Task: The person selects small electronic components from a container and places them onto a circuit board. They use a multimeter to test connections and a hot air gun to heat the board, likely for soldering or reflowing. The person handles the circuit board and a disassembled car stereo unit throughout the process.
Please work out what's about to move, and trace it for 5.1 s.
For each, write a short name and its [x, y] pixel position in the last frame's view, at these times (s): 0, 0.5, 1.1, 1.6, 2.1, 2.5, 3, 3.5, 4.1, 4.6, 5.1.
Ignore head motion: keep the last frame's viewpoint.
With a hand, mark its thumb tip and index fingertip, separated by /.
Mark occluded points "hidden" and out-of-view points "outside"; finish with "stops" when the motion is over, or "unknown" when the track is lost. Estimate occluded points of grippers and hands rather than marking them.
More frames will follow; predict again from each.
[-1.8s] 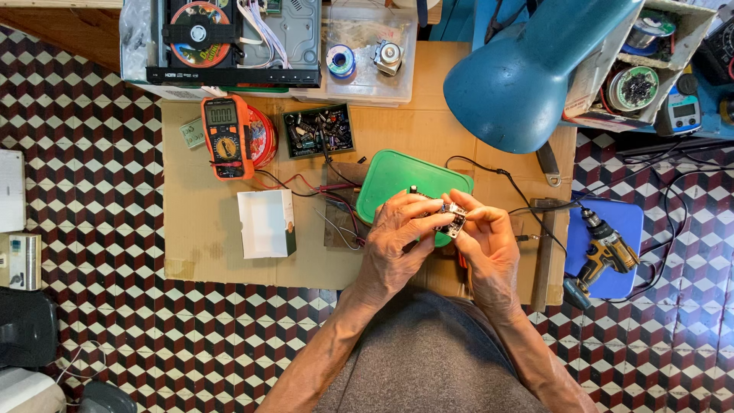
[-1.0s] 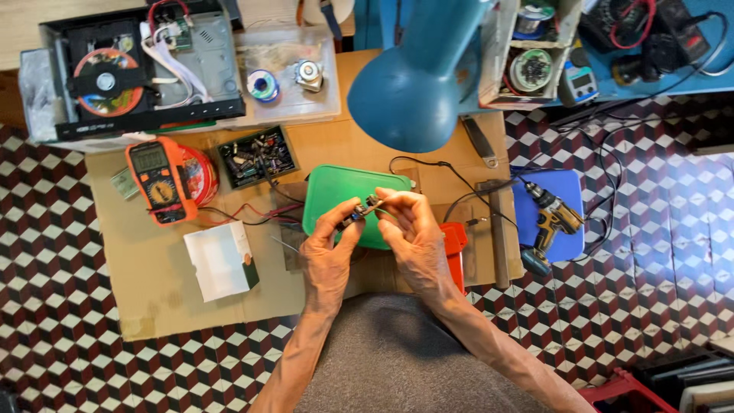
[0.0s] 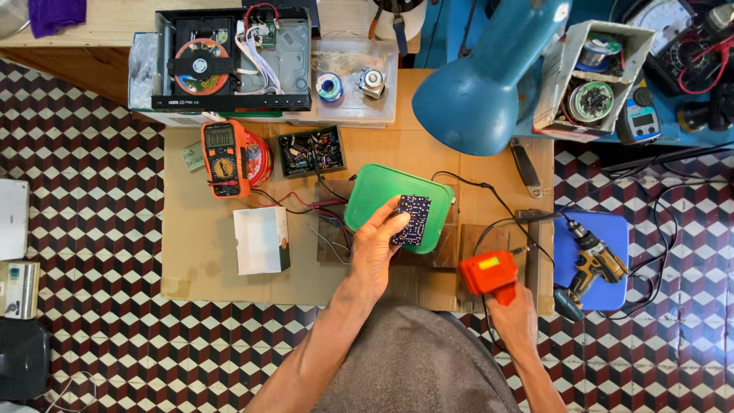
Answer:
orange-red soldering gun: [490, 274] [549, 322] [500, 271] [493, 266] [492, 264] [491, 262] [492, 262] stops
left hand: [405, 218]/[403, 197] [415, 217]/[418, 194] [412, 215]/[413, 199] stops
right hand: [491, 300]/[505, 287] [490, 316]/[501, 293] [463, 284]/[476, 259] [454, 274]/[469, 245] [455, 274]/[465, 246] [454, 272]/[466, 246] [453, 273]/[466, 252] [451, 274]/[465, 256] [453, 271]/[465, 266] [453, 274]/[462, 277] [452, 274]/[463, 270]

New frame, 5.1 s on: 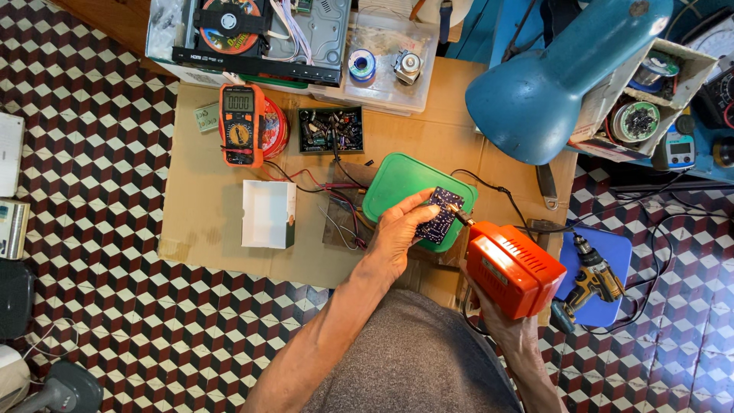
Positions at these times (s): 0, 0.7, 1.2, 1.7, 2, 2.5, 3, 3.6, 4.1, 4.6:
orange-red soldering gun: [513, 268] [513, 269] [512, 267] [513, 269] [512, 270] [514, 252] [529, 264] [520, 261] stops
right hand: [465, 272]/[475, 269] [464, 271]/[488, 242] [466, 275]/[474, 272] [465, 275]/[474, 271] [463, 273]/[474, 272] [467, 258]/[468, 256] [478, 266]/[477, 248] [470, 265]/[470, 256] stops

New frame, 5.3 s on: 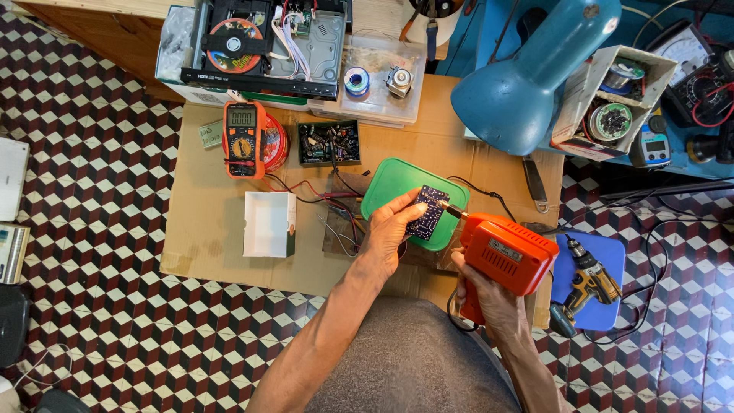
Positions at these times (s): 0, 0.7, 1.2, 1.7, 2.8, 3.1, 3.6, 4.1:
small dark circuit board: [427, 212] [424, 211] [416, 204] [412, 199] [412, 208] [413, 207] [413, 210] [415, 213]
orange-red soldering gun: [507, 255] [514, 260] [513, 261] [528, 269] [524, 274] [519, 273] [513, 272] [509, 267]
right hand: [459, 261]/[460, 256] [466, 266]/[465, 250] [465, 268]/[464, 255] [478, 271]/[476, 256] [471, 278]/[471, 262] [470, 278]/[465, 265] [463, 277]/[459, 264] [461, 273]/[459, 261]

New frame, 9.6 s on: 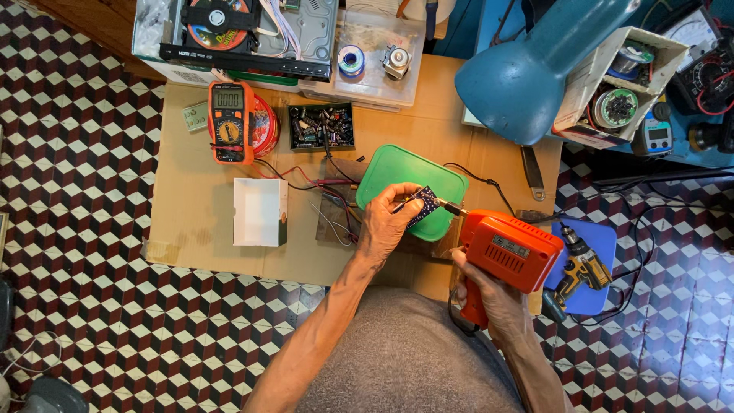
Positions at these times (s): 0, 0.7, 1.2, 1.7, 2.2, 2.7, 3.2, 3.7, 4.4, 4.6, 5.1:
small dark circuit board: [416, 206] [417, 207] [418, 206] [417, 205] [417, 205] [417, 205] [421, 207] [418, 206] [430, 209] [432, 206] [427, 203]
orange-red soldering gun: [507, 252] [507, 251] [508, 253] [511, 254] [509, 253] [508, 252] [547, 275] [497, 270] [495, 263] [497, 264] [503, 271]
left hand: [420, 202]/[420, 191] [420, 202]/[420, 191] [420, 202]/[420, 190] [421, 201]/[419, 191] [420, 200]/[418, 189] [420, 201]/[418, 190] [422, 202]/[422, 191] [422, 201]/[420, 191] [435, 214]/[440, 196] [431, 214]/[441, 195] [427, 208]/[434, 192]
right hand: [460, 261]/[463, 259] [460, 260]/[461, 258] [459, 260]/[462, 257] [461, 261]/[462, 255] [460, 261]/[460, 258] [460, 262]/[462, 261] [492, 269]/[493, 255] [497, 285]/[522, 276] [487, 283]/[518, 272] [496, 283]/[528, 275] [488, 277]/[505, 258]

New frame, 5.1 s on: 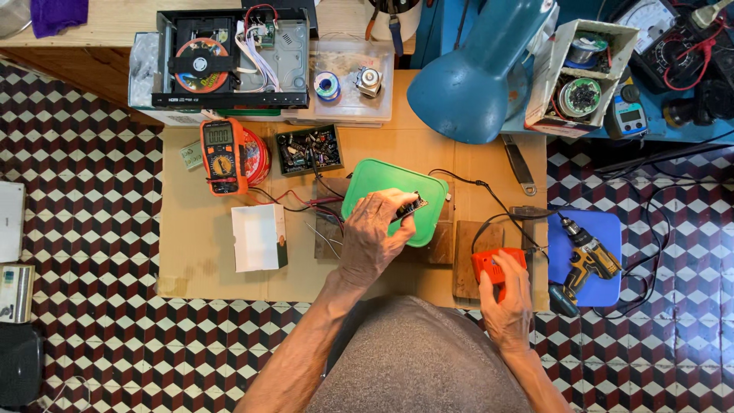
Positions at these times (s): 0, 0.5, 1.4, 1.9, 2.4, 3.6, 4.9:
small dark circuit board: [406, 209] [409, 205] [408, 207] [408, 210] [411, 209] [400, 238] [394, 242]
left hand: [408, 214]/[409, 197] [415, 220]/[408, 196] [414, 223]/[407, 200] [408, 224]/[403, 204] [406, 225]/[405, 206] [378, 217]/[395, 224] [372, 239]/[389, 232]
right hand: [485, 276]/[498, 255] [412, 222]/[426, 178] [409, 221]/[420, 179] [406, 223]/[421, 181] [404, 225]/[429, 182] [379, 238]/[432, 215] [407, 247]/[410, 214]

